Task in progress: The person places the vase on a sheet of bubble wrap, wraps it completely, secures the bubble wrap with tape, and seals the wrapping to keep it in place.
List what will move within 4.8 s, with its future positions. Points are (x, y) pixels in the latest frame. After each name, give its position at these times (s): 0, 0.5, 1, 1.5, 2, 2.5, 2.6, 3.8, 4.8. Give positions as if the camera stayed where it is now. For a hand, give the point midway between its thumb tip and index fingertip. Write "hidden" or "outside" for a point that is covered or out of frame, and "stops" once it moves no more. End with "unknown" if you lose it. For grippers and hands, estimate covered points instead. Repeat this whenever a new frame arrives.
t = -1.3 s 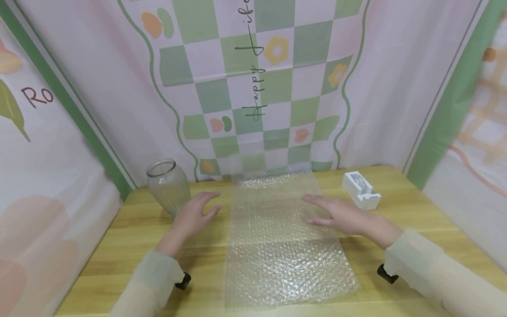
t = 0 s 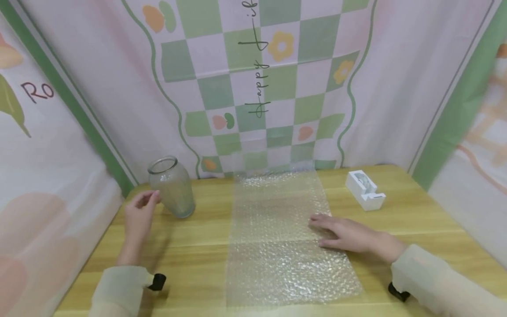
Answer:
clear ribbed glass vase: (172, 188) (172, 188) (172, 188) (172, 186) (172, 187) (172, 188) (172, 187) (187, 191) (209, 197)
left hand: (169, 192) (163, 183) (174, 185) (176, 185) (178, 189) (178, 190) (179, 189) (194, 192) (217, 197)

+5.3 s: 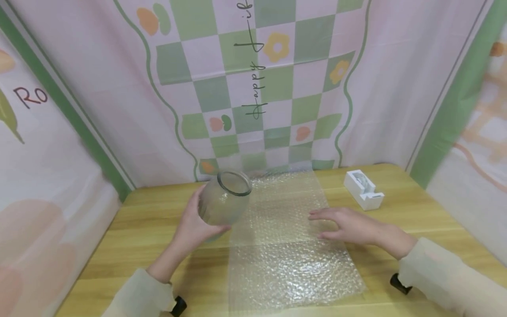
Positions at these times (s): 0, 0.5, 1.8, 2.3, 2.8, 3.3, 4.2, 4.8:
clear ribbed glass vase: (223, 203) (238, 210) (272, 244) (277, 243) (283, 243) (292, 249) (300, 257) (304, 263)
left hand: (230, 204) (242, 215) (279, 245) (283, 244) (280, 243) (285, 250) (292, 259) (295, 263)
right hand: (324, 226) (318, 224) (303, 236) (310, 237) (324, 236) (336, 240) (342, 248) (343, 257)

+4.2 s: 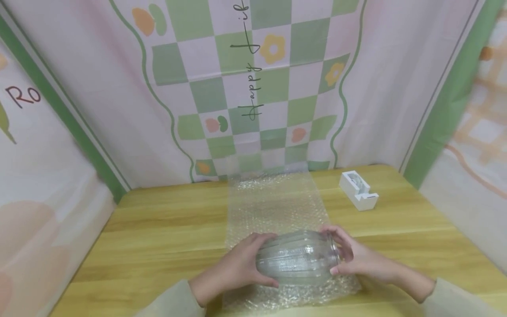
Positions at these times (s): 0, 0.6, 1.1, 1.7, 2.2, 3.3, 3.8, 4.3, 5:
left hand: (288, 259) (291, 264) (299, 275) (292, 281) (292, 274) (291, 262) (296, 266) (295, 266) (291, 258)
right hand: (337, 249) (338, 257) (337, 258) (336, 259) (334, 258) (326, 277) (324, 265) (325, 259) (323, 255)

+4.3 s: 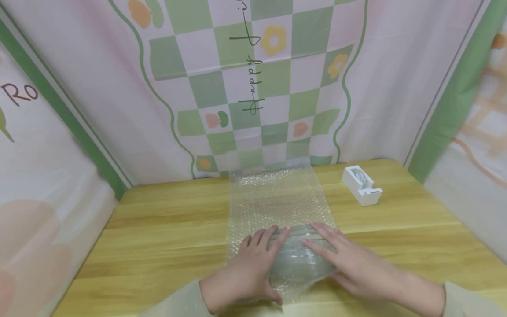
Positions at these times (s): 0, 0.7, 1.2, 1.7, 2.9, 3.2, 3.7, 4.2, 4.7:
clear ribbed glass vase: (299, 254) (300, 251) (298, 249) (296, 245) (294, 242) (293, 241) (292, 240) stops
left hand: (297, 263) (293, 255) (292, 249) (290, 243) (289, 232) (286, 229) (285, 225) (284, 225) (282, 231)
right hand: (327, 257) (326, 252) (319, 252) (318, 247) (319, 240) (317, 238) (315, 235) (314, 234) (314, 231)

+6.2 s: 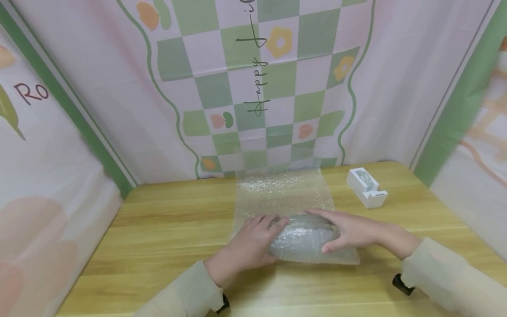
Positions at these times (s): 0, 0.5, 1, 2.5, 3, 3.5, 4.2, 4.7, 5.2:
left hand: (294, 239) (293, 235) (292, 234) (288, 229) (289, 232) (286, 231) stops
right hand: (323, 228) (328, 233) (325, 234) (324, 231) (324, 230) (324, 230) (325, 209) (321, 230) (323, 231)

